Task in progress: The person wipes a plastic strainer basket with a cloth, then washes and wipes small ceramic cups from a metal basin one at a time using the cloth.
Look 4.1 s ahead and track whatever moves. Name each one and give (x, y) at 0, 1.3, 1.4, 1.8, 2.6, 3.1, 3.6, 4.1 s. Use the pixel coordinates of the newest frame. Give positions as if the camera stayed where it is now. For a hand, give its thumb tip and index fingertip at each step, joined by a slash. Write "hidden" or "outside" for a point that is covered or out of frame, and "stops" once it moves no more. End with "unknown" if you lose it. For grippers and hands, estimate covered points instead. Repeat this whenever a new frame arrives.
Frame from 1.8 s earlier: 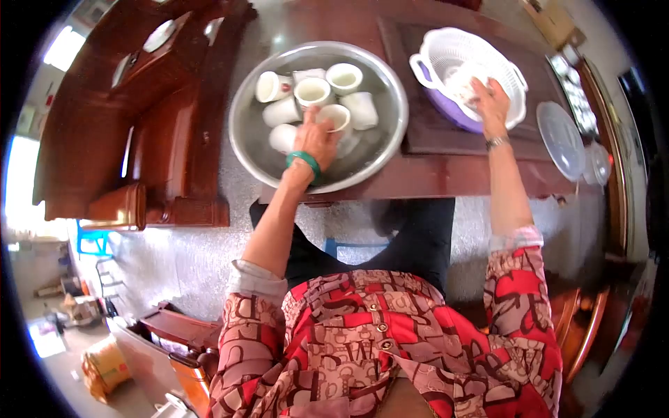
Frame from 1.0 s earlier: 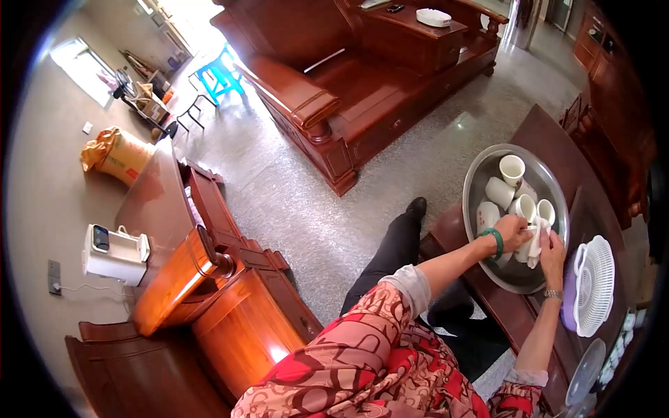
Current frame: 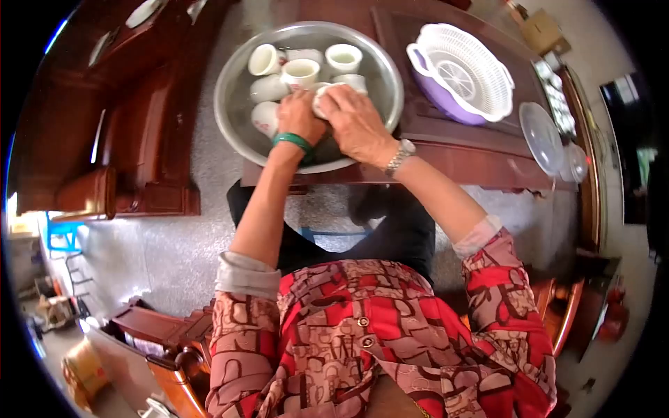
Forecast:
white cloth: (328, 98) hidden hidden (378, 99) stops
left hand: (317, 111)/(317, 97) (387, 178)/(400, 123) (387, 177)/(404, 121) (396, 190)/(424, 138) (407, 196)/(424, 156) (409, 198)/(428, 154) (414, 196)/(427, 151) (395, 136)/(409, 114)
right hand: (335, 118)/(326, 105) (329, 173)/(305, 161) (332, 175)/(305, 163) (340, 181)/(306, 159) (358, 190)/(325, 164) (344, 191)/(319, 169) (336, 189)/(318, 171) (333, 181)/(320, 165)

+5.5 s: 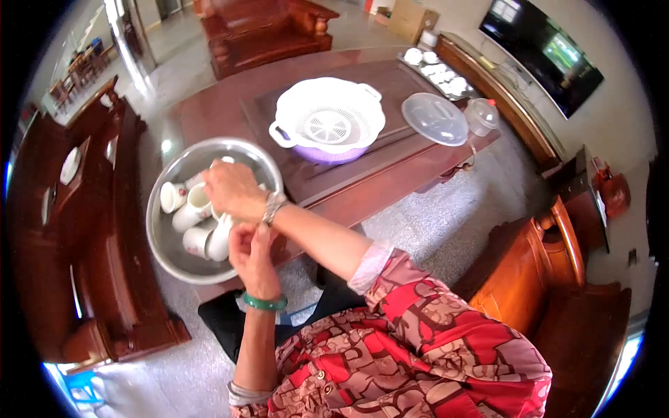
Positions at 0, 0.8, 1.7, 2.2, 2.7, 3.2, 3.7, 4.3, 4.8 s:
white cloth: (225, 214) (225, 214) (225, 214) (225, 237) (237, 229) (244, 225) (230, 222) (214, 233) (210, 238)
white ceramic cup with red print: (219, 241) (219, 241) hidden hidden (220, 242) (218, 229) (199, 229) (207, 235) (201, 240)
left hand: (258, 228)/(256, 224) (225, 244)/(269, 210) (232, 235)/(232, 228) (234, 250)/(213, 218) (225, 239)/(209, 231) (203, 217)/(215, 221) (174, 229)/(196, 216) (165, 227)/(191, 215) (165, 232)/(188, 216)
right hand: (207, 187)/(214, 186) (173, 218)/(179, 216) (224, 166)/(226, 170) (235, 223)/(229, 194) (240, 203)/(239, 199) (247, 209)/(242, 199) (243, 201)/(241, 191) (241, 211)/(237, 205) (240, 214)/(236, 207)

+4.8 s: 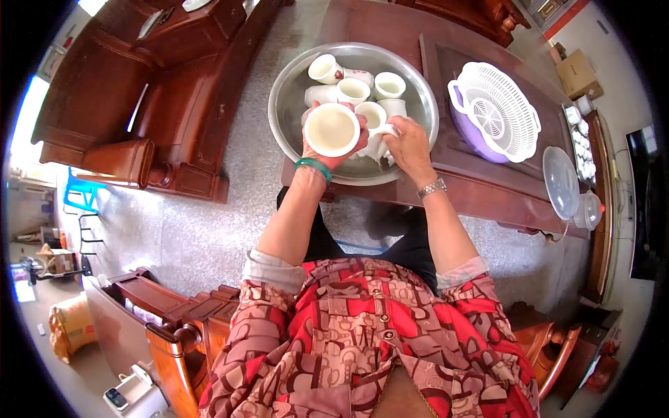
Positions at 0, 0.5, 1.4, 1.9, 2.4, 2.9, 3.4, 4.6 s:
white cloth: (380, 142) (378, 142) (373, 150) (387, 143) (371, 129) (362, 138) (369, 136) (369, 131)
white ceramic cup with red print: (332, 131) (338, 133) (355, 122) (355, 129) (352, 130) (353, 130) (352, 131) (356, 135)
left hand: (305, 100)/(341, 102) (310, 100)/(343, 106) (325, 99)/(348, 98) (341, 114)/(351, 113) stops
right hand: (389, 136)/(388, 126) (386, 137)/(387, 127) (382, 134)/(389, 127) (385, 130)/(390, 119) (372, 117)/(374, 104) (358, 130)/(353, 102) (363, 121)/(372, 109) (360, 131)/(369, 114)

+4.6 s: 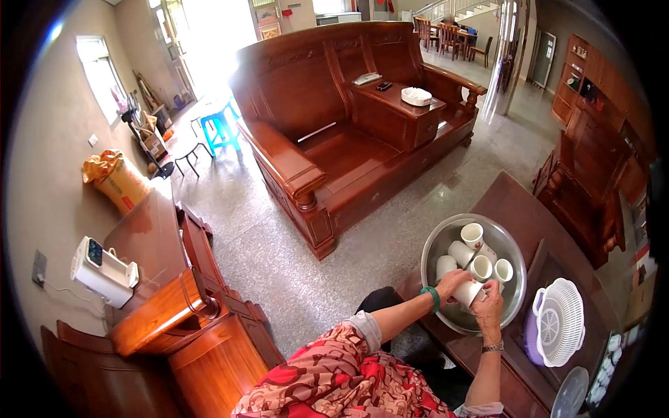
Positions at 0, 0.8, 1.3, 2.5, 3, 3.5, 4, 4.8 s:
white cloth: (481, 296) (476, 303) (475, 310) (468, 306) (472, 303) (470, 303) (470, 303) (475, 299)
right hand: (473, 292)/(484, 284) (469, 292)/(464, 293) stops

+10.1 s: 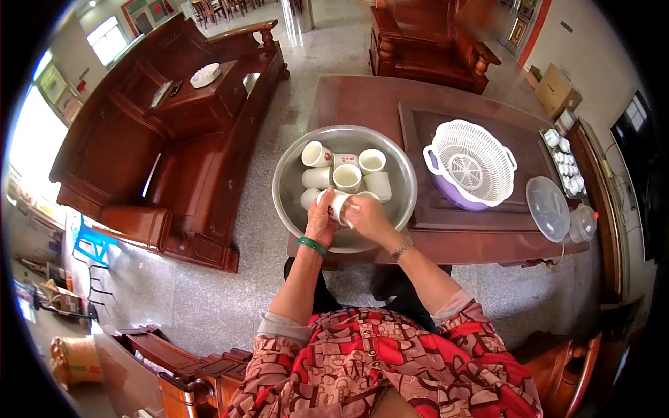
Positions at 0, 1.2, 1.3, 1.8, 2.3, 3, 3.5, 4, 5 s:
white cloth: (347, 212) (366, 201) (366, 201) (367, 200) (366, 203) (367, 203) (367, 203) (372, 201) (366, 198)
white ceramic cup with red print: (336, 205) (346, 212) (348, 212) (334, 162) (334, 178) (343, 186) (337, 193) (349, 202) (338, 212)
left hand: (329, 189)/(335, 190) (358, 224)/(350, 198) (358, 221)/(349, 197) (352, 171)/(336, 150) (312, 159)/(334, 157) (320, 171)/(343, 169) (320, 179)/(346, 176) (326, 186)/(344, 184) (314, 195)/(333, 196)
right hand: (346, 208)/(346, 205) (369, 209)/(372, 203) (371, 209)/(373, 203) (370, 209)/(371, 201) (368, 210)/(370, 203) (368, 208)/(368, 199) (368, 210)/(368, 199) (369, 209)/(369, 199) (371, 202)/(372, 199)

